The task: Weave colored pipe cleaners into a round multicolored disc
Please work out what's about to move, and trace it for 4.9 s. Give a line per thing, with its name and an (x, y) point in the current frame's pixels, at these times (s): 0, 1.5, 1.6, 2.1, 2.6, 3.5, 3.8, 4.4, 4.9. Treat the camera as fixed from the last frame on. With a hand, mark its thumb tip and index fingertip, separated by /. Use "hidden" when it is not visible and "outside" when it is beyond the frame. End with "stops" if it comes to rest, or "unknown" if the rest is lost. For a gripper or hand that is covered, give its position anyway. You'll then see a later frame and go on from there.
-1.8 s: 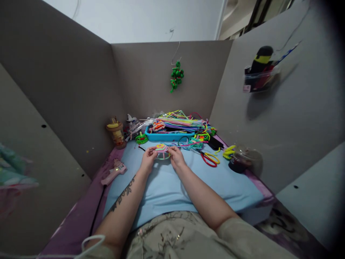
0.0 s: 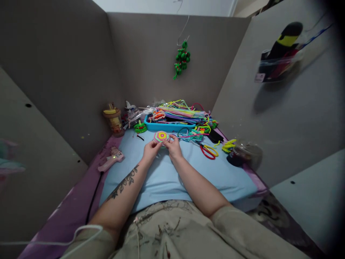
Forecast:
round multicolored pipe cleaner disc: (162, 136) (159, 137) (158, 136) (152, 135) (153, 134) (150, 134) (150, 134) (153, 135) (154, 135)
pale lilac pipe cleaner: hidden hidden hidden hidden hidden (177, 110) (182, 99) (181, 153) (182, 153)
left hand: (163, 143)/(161, 147) (160, 141)/(159, 145) (159, 140)/(158, 144) (155, 138)/(155, 143) stops
right hand: (163, 140)/(170, 136) (165, 140)/(164, 142) (165, 140)/(166, 138) (171, 123)/(169, 124) (168, 124)/(168, 125) (163, 110)/(162, 111) (160, 108)/(153, 106) (162, 138)/(160, 138) (160, 139)/(159, 140)

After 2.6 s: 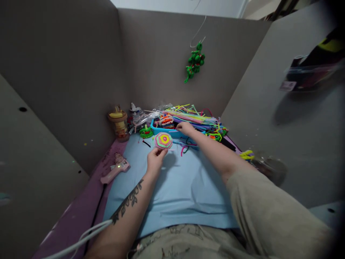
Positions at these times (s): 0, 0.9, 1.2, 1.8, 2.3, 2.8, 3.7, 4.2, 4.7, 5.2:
pale lilac pipe cleaner: hidden (191, 116) (206, 107) (195, 165) (196, 165) (195, 165) (199, 163) (194, 121) (180, 114) hidden
left hand: (168, 150)/(166, 151) (164, 147)/(163, 150) (165, 148)/(162, 152) (165, 146)/(163, 150) (166, 147)/(164, 149) (165, 147)/(165, 150) (166, 148)/(165, 151) (162, 146)/(161, 149) stops
right hand: (177, 130)/(176, 130) (175, 115)/(173, 116) (178, 115)/(170, 112) (173, 147)/(171, 146) (171, 147)/(170, 148) (172, 148)/(171, 149) (174, 147)/(174, 148) (176, 124)/(173, 125) (167, 118)/(165, 115) (196, 124)/(195, 123)

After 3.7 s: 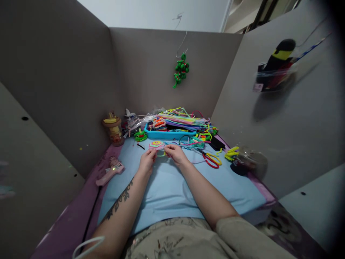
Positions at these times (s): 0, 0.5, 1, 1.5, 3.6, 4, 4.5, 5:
pale lilac pipe cleaner: (189, 161) (183, 122) (172, 117) hidden hidden hidden hidden hidden
purple pipe cleaner: hidden hidden hidden hidden (188, 123) (195, 124) (203, 125) (226, 125)
right hand: (165, 148)/(166, 149) (166, 127)/(164, 127) (159, 122)/(158, 119) (188, 126)/(187, 125) (202, 124)/(201, 126) unknown

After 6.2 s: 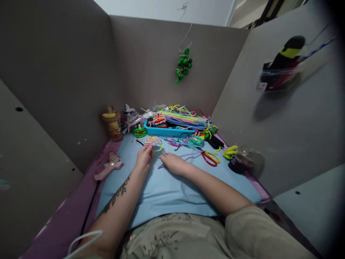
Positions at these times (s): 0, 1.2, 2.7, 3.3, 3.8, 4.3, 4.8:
left hand: (154, 144)/(153, 148) (155, 145)/(154, 148) (158, 148)/(157, 148) (159, 149)/(159, 149) stops
right hand: (164, 163)/(163, 163) (166, 144)/(162, 140) (163, 145)/(162, 146) (162, 148)/(161, 147) stops

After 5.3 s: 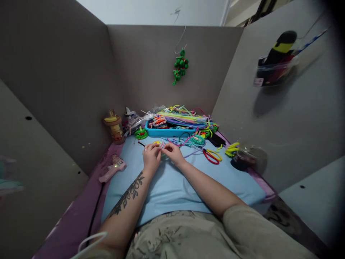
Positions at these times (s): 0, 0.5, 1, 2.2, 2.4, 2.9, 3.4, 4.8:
purple pipe cleaner: (187, 155) (187, 156) (188, 156) (188, 156) (188, 156) (187, 148) stops

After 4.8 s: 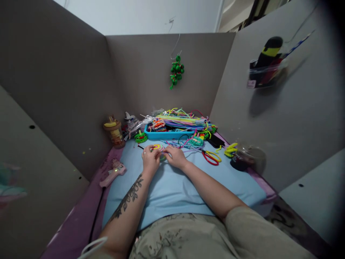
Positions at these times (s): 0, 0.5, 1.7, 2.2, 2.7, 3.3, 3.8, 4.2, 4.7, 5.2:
purple pipe cleaner: (185, 151) (185, 152) (184, 153) (185, 153) (168, 149) (181, 153) (183, 152) stops
left hand: (159, 153)/(160, 153) (160, 153)/(161, 154) (161, 154)/(162, 153) (160, 154)/(162, 152) (146, 148)/(145, 146) (158, 151)/(157, 146) (160, 153)/(157, 147) (159, 152)/(157, 149) (159, 152)/(157, 150) (160, 151)/(157, 145)

